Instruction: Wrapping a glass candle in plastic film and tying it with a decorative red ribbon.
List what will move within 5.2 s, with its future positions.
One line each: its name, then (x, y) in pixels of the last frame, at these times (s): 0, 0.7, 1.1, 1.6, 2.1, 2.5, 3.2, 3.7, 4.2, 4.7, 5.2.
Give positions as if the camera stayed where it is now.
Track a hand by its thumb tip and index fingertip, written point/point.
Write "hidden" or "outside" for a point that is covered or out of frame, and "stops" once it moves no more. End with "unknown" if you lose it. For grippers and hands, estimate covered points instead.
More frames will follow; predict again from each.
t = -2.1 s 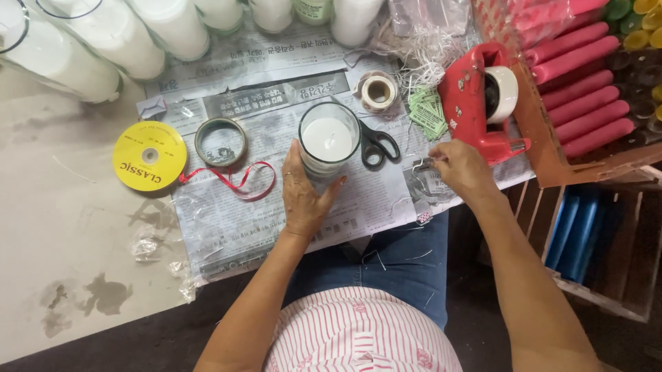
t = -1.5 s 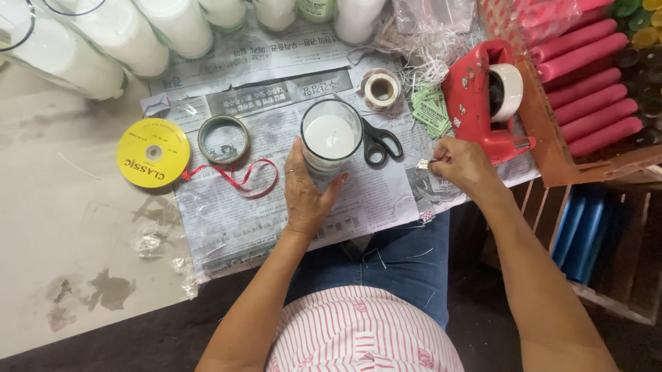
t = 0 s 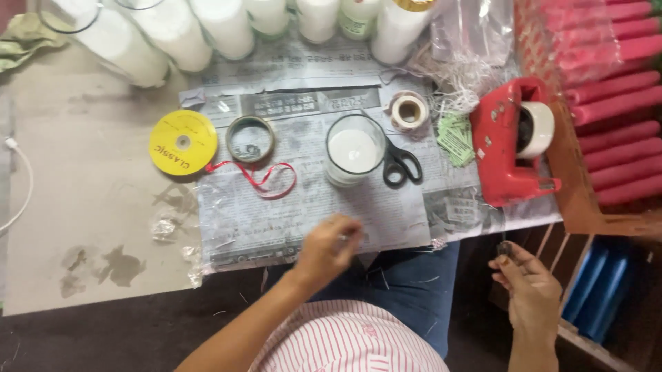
white candle in clear glass jar: (353, 153) (354, 155) (354, 165) (383, 195) (388, 187) stops
small metal nail clipper: (504, 251) (462, 255) (462, 256) (486, 225) (408, 177) (407, 176) (403, 180) hidden hidden hidden hidden
left hand: (359, 232)/(362, 227) (365, 193)/(326, 123) (353, 205)/(323, 133) (364, 225)/(371, 163) (369, 225)/(380, 159) (368, 224)/(384, 161) stops
right hand: (501, 256)/(507, 245) (461, 262)/(461, 251) (461, 258)/(460, 254) (491, 230)/(491, 223) (421, 165)/(419, 176) (425, 163)/(416, 173) (405, 179)/(409, 180) (414, 165)/(419, 177) (420, 166)/(422, 183) stops

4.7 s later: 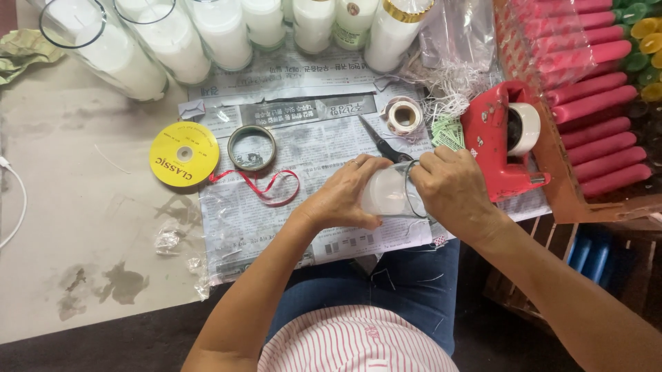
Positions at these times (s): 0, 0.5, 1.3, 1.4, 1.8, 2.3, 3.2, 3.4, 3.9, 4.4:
white candle in clear glass jar: (395, 191) (393, 190) (393, 190) (394, 189) (392, 190) (391, 191) (398, 203) stops
left hand: (378, 224)/(392, 162) (378, 224)/(390, 162) (378, 223)/(390, 161) (378, 223)/(390, 162) (377, 224)/(389, 162) (379, 226)/(386, 163) (387, 233)/(394, 172) (389, 233)/(395, 172) stops
right hand: (425, 170)/(426, 182) (424, 168)/(429, 180) (426, 168)/(427, 184) (429, 168)/(429, 184) (428, 166)/(430, 183) (424, 174)/(429, 183) (434, 185)/(432, 196) (430, 186)/(429, 198) (436, 190)/(440, 204) (441, 194)/(442, 209)

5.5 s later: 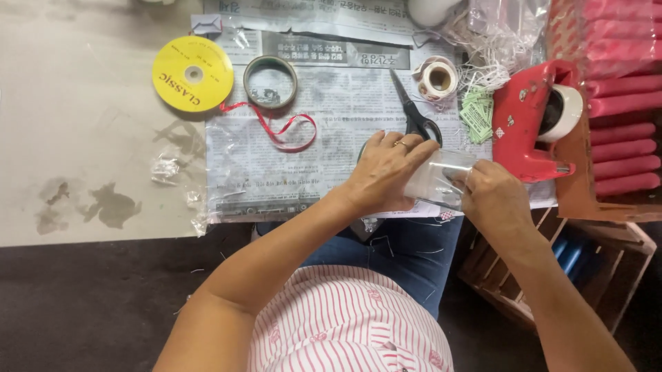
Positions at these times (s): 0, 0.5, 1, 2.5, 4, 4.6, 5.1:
small metal nail clipper: (455, 182) (454, 187) (455, 189) (455, 188) (455, 194) (454, 193) (451, 200)
left hand: (407, 202)/(436, 143) (406, 200)/(437, 146) (411, 204)/(432, 153) (411, 204)/(433, 151) (409, 202)/(434, 156) (409, 202)/(435, 156) (404, 199)/(449, 156)
right hand: (464, 184)/(463, 186) (457, 188)/(457, 187) (456, 196)/(456, 184) (460, 179)/(461, 180) (464, 199)/(460, 187) (454, 195)/(454, 187) (450, 204)/(450, 195)

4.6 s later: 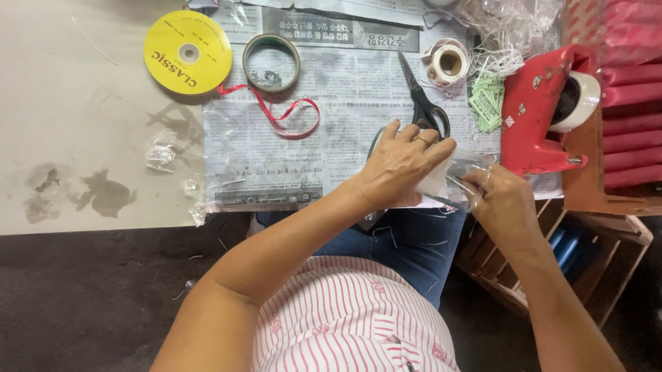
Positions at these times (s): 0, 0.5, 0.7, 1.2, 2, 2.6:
white candle in clear glass jar: (435, 172) (437, 174) (453, 173) (579, 216) outside (530, 154)
small metal nail clipper: (462, 184) (458, 192) (470, 196) (541, 251) (469, 302) (422, 334)
left hand: (416, 193)/(446, 146) (411, 189)/(460, 146) (419, 184)/(482, 152) (582, 200)/(631, 227) (644, 252)/outside (494, 182)/(554, 111)
right hand: (462, 187)/(463, 178) (458, 195)/(458, 186) (465, 197)/(467, 188) (526, 238)/(530, 239) (484, 307)/(475, 306) (431, 333)/(429, 334)

